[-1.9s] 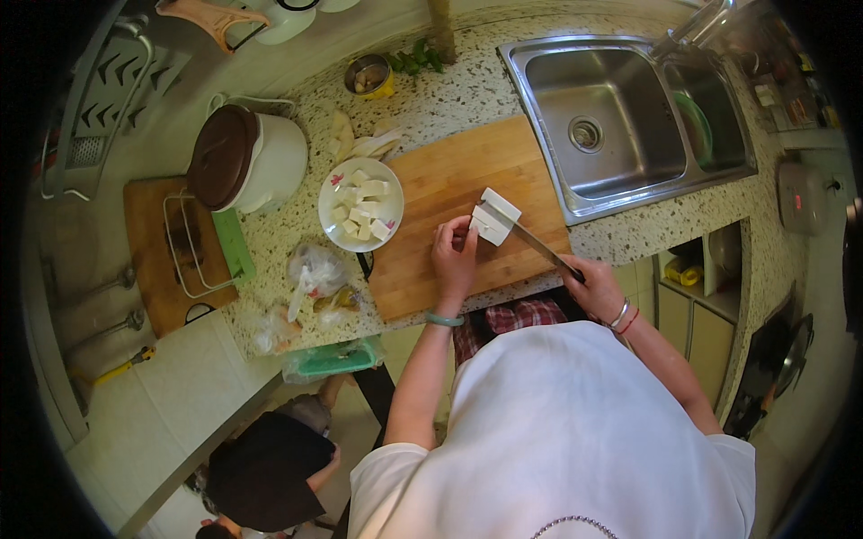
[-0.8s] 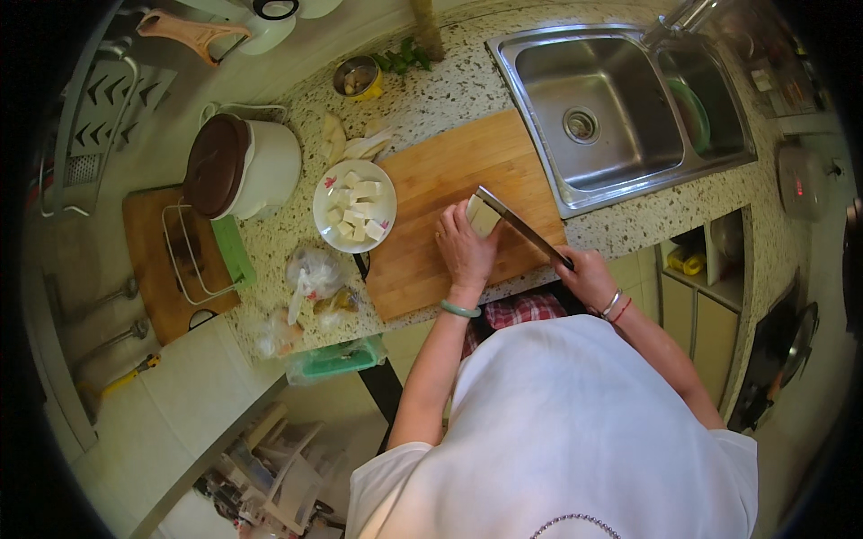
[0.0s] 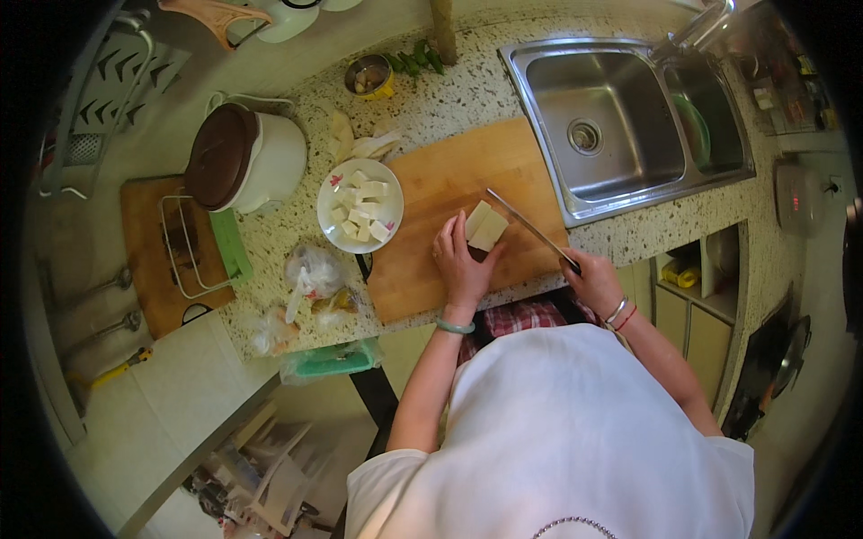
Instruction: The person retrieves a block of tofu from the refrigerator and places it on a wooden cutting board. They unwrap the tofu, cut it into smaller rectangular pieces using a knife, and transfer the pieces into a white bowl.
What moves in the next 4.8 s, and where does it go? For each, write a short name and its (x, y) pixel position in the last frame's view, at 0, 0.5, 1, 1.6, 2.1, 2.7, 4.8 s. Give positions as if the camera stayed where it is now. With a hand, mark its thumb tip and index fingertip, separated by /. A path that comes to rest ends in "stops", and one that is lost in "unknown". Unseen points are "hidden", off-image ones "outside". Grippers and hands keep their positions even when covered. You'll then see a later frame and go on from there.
cleaver with black handle: (531, 229) (529, 226) (527, 242) (524, 240) (521, 244) (517, 245) (536, 231)
right hand: (562, 265)/(560, 252) (562, 263)/(560, 250) (559, 276)/(558, 263) (556, 271)/(557, 261) (556, 275)/(553, 262) (551, 274)/(550, 265) (555, 259)/(566, 277)

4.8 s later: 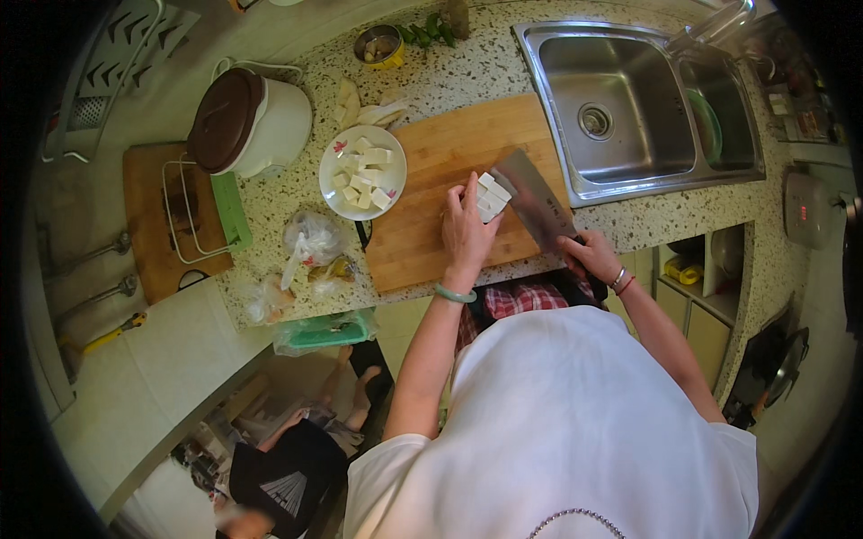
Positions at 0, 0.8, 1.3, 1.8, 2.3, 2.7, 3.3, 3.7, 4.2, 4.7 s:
cleaver with black handle: (541, 209) (526, 208) (449, 186) (461, 188) (481, 176) (494, 166) (495, 168) (494, 171) (493, 173) (479, 198)
block of white tofu: (491, 197) (474, 198) (377, 179) (368, 173) hidden hidden hidden hidden hidden hidden
left hand: (499, 214)/(473, 175) (486, 212)/(459, 181) (388, 195)/(360, 160) (359, 191)/(346, 172) (357, 181)/(344, 177) (376, 183)/(357, 168) (374, 181)/(354, 167) (374, 186)/(349, 168) (369, 176)/(352, 166) (409, 187)/(398, 178)
right hand: (559, 239)/(569, 258) (545, 237)/(556, 254) (462, 212)/(467, 222) (480, 221)/(483, 225) (498, 213)/(495, 190) (515, 210)/(512, 176) (517, 211)/(513, 176) (517, 216)/(514, 181) (519, 219)/(514, 184) (515, 235)/(497, 197)

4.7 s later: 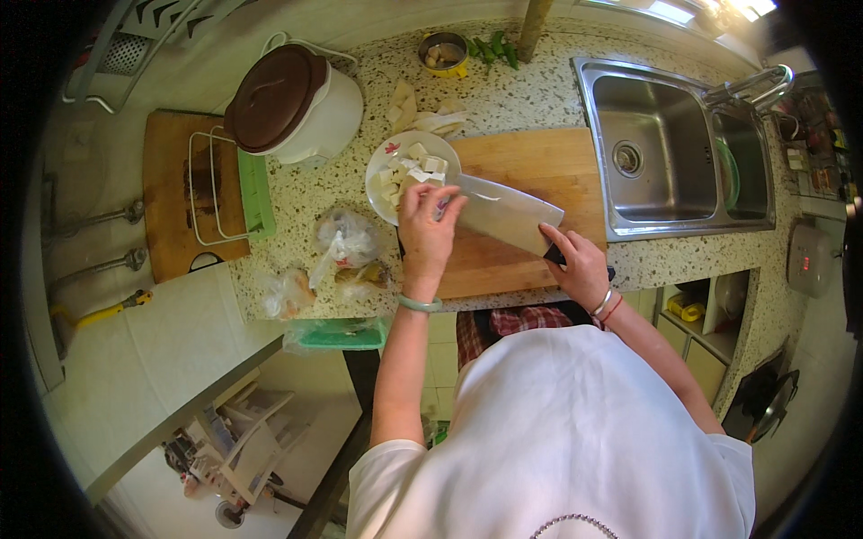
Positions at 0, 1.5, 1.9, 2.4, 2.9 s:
cleaver with black handle: (514, 220) (530, 224) (534, 223) (552, 218) (552, 218)
white bowl with red flower pattern: (413, 177) (413, 177) (413, 177) (414, 179) (480, 193)
left hand: (461, 201)/(452, 191) (415, 223)/(432, 236) (418, 227)/(437, 238) (419, 231)/(439, 240) (478, 245)/(455, 236)
right hand: (554, 262)/(546, 224) (572, 249)/(557, 222) (571, 235)/(561, 217) (459, 187)/(458, 197) (523, 212)/(515, 220)

